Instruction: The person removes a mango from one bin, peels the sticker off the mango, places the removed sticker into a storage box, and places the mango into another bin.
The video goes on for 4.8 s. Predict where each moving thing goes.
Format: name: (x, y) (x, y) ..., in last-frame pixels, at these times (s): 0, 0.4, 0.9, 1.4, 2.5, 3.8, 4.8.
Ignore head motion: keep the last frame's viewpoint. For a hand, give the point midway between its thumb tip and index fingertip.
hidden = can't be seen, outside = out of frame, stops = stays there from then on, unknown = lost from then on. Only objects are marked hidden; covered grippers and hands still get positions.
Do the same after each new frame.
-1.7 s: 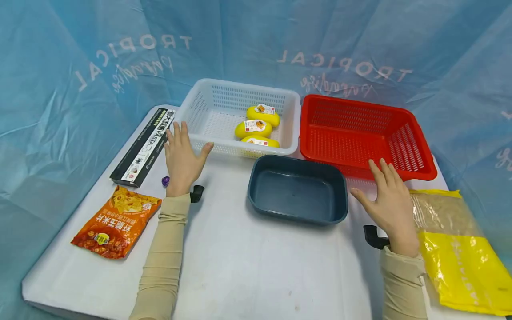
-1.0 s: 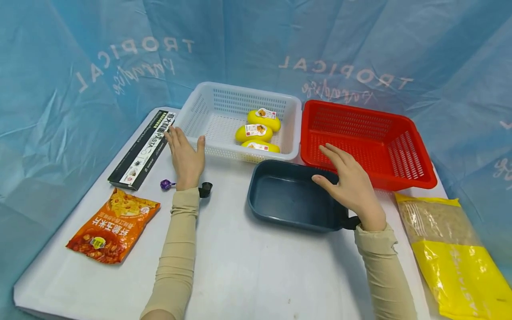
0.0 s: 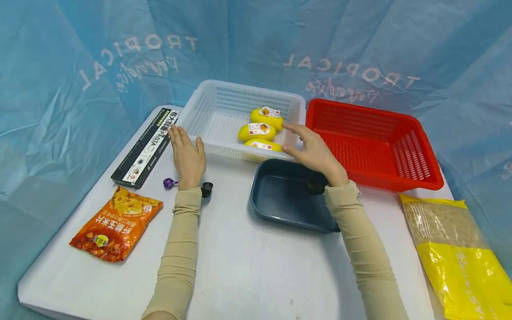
yellow mango: (263, 146) (263, 146) (263, 146) (263, 146) (259, 144) (264, 138) (276, 135)
white fruit sticker: (262, 146) (262, 146) (262, 146) (262, 146) (258, 143) (262, 131) (279, 133)
right hand: (277, 138) (265, 136) (259, 134) (252, 137) (252, 146) (249, 135) (266, 135)

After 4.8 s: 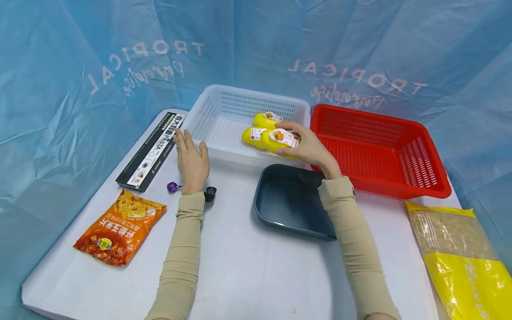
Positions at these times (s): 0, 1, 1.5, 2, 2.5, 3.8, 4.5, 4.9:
yellow mango: (281, 140) (294, 191) (303, 210) (301, 237) (291, 256) stops
white fruit sticker: (284, 138) (298, 189) (307, 207) (304, 235) (294, 255) stops
left hand: (189, 136) (207, 137) (261, 153) (279, 187) (284, 216) (273, 249) (277, 247) (278, 244)
right hand: (271, 140) (285, 190) (293, 208) (289, 236) (279, 254) (285, 253) stops

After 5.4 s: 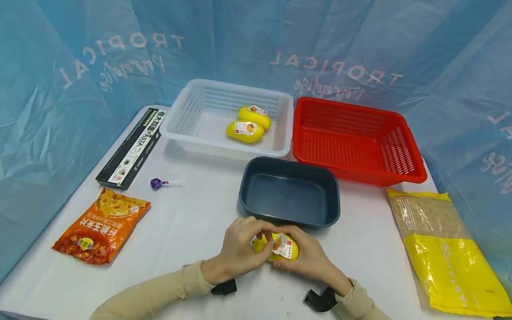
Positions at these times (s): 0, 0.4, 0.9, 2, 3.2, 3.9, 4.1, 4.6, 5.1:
white fruit sticker: (282, 246) (270, 228) (270, 205) (270, 183) hidden (266, 186) stops
left hand: (269, 235) (257, 213) (261, 191) (270, 172) (272, 181) (276, 185) (278, 191) (281, 209) (279, 233)
right hand: (269, 245) (269, 244) (268, 244) (269, 243) (268, 243) (264, 246) (265, 246) (271, 246) (292, 234)

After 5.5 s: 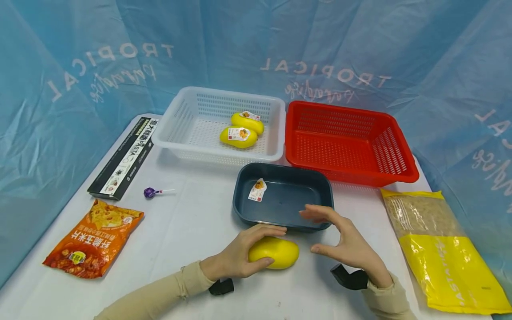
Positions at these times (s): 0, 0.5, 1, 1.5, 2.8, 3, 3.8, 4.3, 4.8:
yellow mango: (274, 253) (275, 255) (276, 255) (279, 257) (302, 238) (305, 225) (313, 154) (320, 145) (318, 142)
left hand: (274, 245) (276, 250) (276, 252) (275, 255) (297, 241) (300, 229) (308, 154) (316, 141) (317, 138)
right hand: (301, 226) (343, 188) (376, 165) (387, 167) unknown

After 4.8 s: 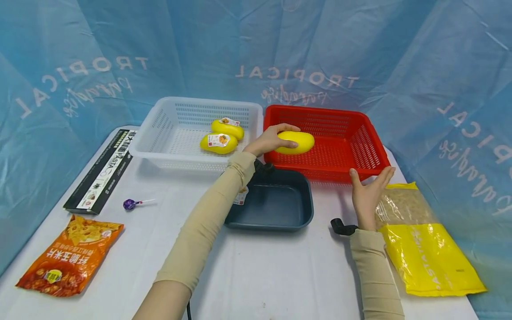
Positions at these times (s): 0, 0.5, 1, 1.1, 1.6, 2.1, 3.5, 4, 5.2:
yellow mango: (294, 142) (294, 145) (295, 152) (296, 154) (295, 155) (295, 160) (288, 158) stops
left hand: (293, 139) (293, 142) (294, 153) (294, 155) (294, 157) (291, 160) (279, 150) (240, 151) (141, 142)

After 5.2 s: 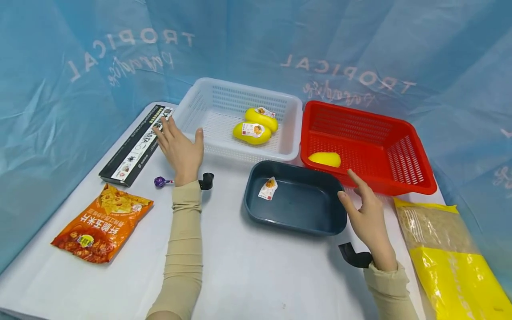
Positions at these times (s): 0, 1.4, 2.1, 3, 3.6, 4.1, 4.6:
yellow mango: (252, 132) (252, 132) (252, 132) (249, 133) (248, 137) (244, 141) (245, 141)
right hand: (337, 181) (269, 129) (255, 120) (241, 128) (242, 136) stops

